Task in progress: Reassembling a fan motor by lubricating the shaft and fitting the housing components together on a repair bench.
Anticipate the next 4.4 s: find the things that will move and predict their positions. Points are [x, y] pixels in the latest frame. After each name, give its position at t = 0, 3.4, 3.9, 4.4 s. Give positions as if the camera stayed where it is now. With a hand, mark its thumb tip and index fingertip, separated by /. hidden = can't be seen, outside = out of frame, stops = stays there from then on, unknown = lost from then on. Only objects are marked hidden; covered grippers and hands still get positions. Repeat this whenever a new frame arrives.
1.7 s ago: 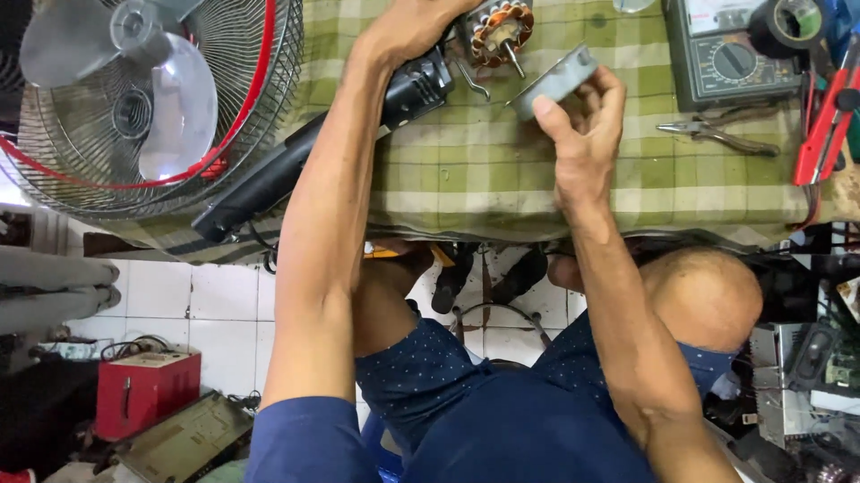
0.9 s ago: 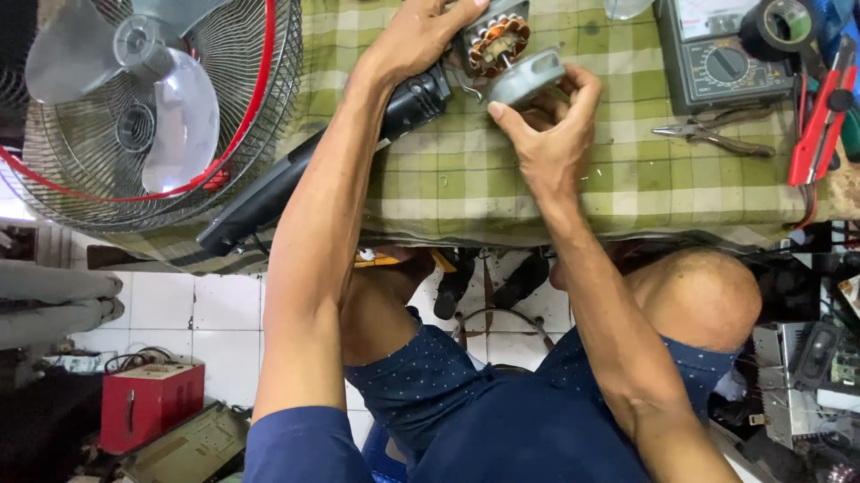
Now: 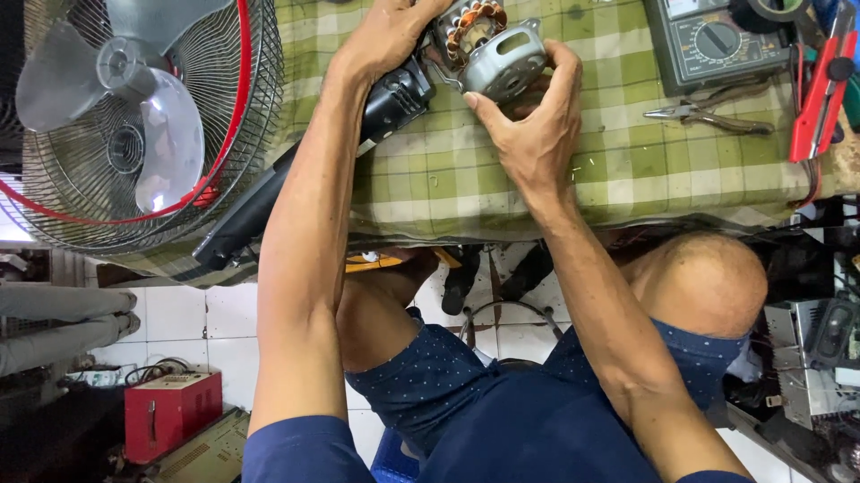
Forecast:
right hand: [468, 94]/[547, 47] [468, 91]/[544, 28] [460, 89]/[547, 25] [483, 109]/[547, 35]

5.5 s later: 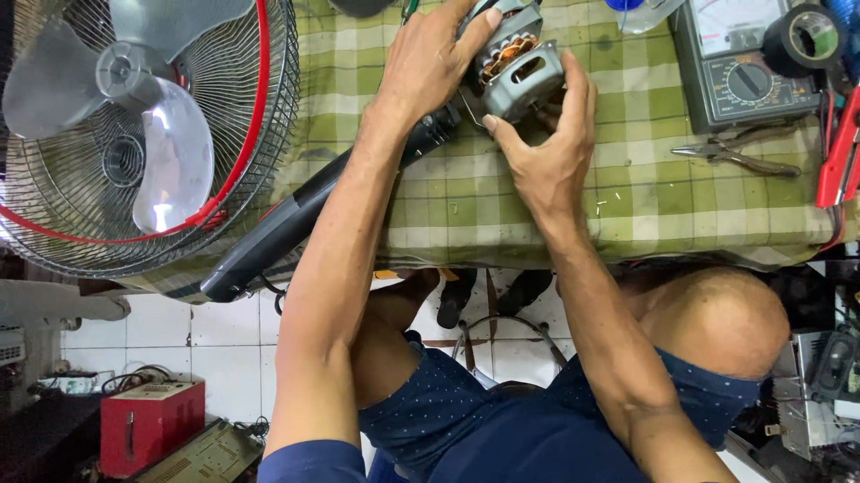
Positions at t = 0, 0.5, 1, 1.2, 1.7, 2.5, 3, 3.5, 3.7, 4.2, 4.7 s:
grey metal motor end cover: [524, 82] [521, 71] [514, 57] [512, 53] [509, 51] [503, 50] [513, 66] [533, 83] [535, 88] [534, 88] [530, 98]
fan motor with copper windings: [504, 40] [505, 31] [499, 25] [497, 21] [496, 20] [497, 21] [505, 41] [524, 59] [527, 63] [527, 61] [533, 65]
left hand: [489, 14]/[482, 19] [491, 9]/[484, 27] outside/[475, 29] outside/[469, 30] outside/[457, 30] outside/[455, 29] [491, 5]/[501, 22] [515, 27]/[498, 63] [518, 35]/[506, 65] [520, 35]/[511, 63] [531, 47]/[520, 57]
right hand: [491, 116]/[570, 55] [482, 103]/[563, 41] [473, 101]/[564, 30] [472, 96]/[562, 21] [467, 93]/[559, 17] [464, 89]/[553, 9] [472, 98]/[563, 21] [501, 126]/[582, 43] [514, 130]/[581, 45] [518, 129]/[585, 38] [489, 135]/[585, 65]

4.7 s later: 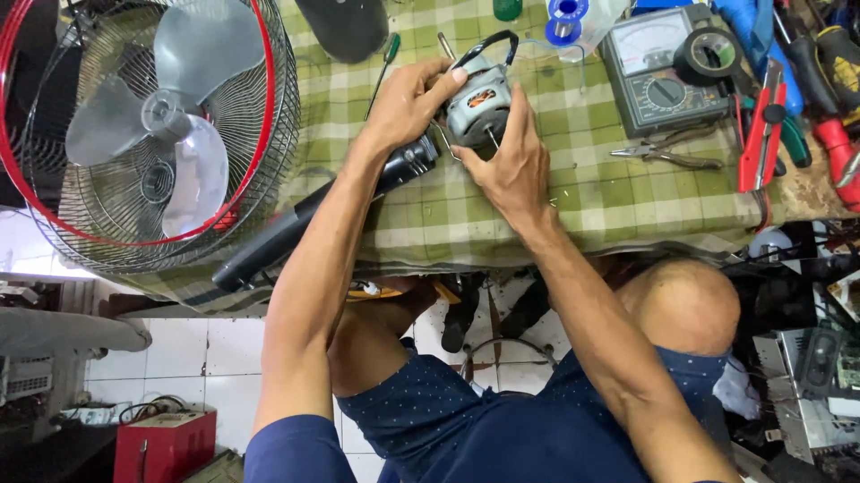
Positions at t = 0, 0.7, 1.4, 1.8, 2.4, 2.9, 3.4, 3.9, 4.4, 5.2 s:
left hand: [465, 70]/[466, 80] [466, 67]/[479, 63] [464, 72]/[469, 50] [467, 71]/[471, 56] [465, 73]/[467, 55] [461, 73]/[458, 54] [474, 144]/[455, 52] [470, 134]/[455, 53] [464, 127]/[454, 48] [470, 64]/[464, 69]
right hand: [453, 146]/[519, 84] [444, 137]/[511, 80] [444, 136]/[510, 84] [443, 141]/[508, 88] [444, 138]/[504, 90] [442, 143]/[503, 83] [480, 138]/[504, 52] [499, 132]/[481, 73] [502, 129]/[517, 91] [437, 131]/[500, 80]

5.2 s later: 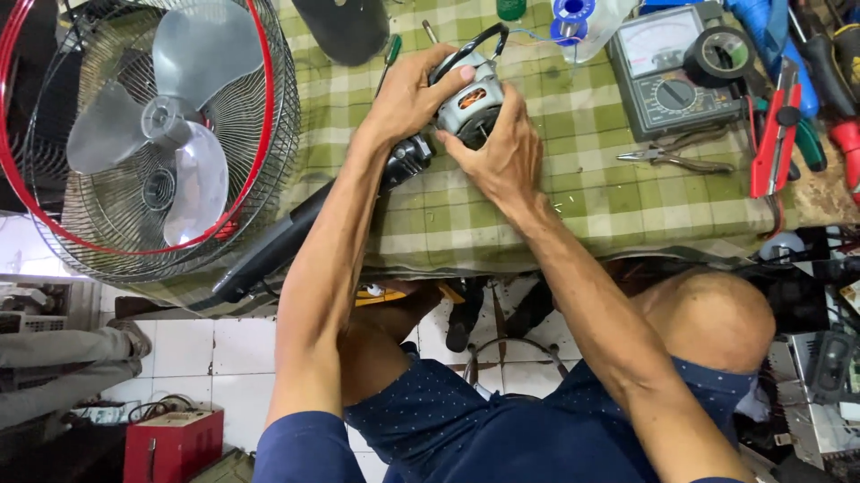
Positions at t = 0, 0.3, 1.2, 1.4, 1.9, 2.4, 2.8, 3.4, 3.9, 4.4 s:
grey metal motor end cover: [472, 109] [471, 106] [473, 95] [462, 90] [434, 64] [418, 65] [414, 59] [454, 98] [466, 105] [467, 98]
fan motor with copper windings: [462, 81] [464, 79] [462, 73] [451, 76] [437, 75] [437, 74] [432, 67] [445, 77] [455, 83] [455, 78]
black plastic fan neck: [312, 215] [311, 212] [306, 218] [300, 216] [336, 199] [338, 211] [334, 213] [300, 229] [300, 221] [301, 220]
left hand: [471, 69]/[465, 73] [469, 67]/[460, 76] [475, 119]/[453, 59] [465, 104]/[452, 53] [427, 58]/[432, 48] [396, 56]/[435, 73] [392, 34]/[425, 66] [464, 125]/[438, 51] [470, 139]/[444, 64] [461, 131]/[446, 45]
right hand: [438, 137]/[503, 84] [436, 135]/[499, 87] [450, 138]/[506, 81] [511, 153]/[546, 114] [532, 148]/[539, 123] [433, 97]/[459, 68] [410, 71]/[451, 52] [461, 141]/[458, 73] [486, 141]/[495, 67] [548, 196]/[567, 152]

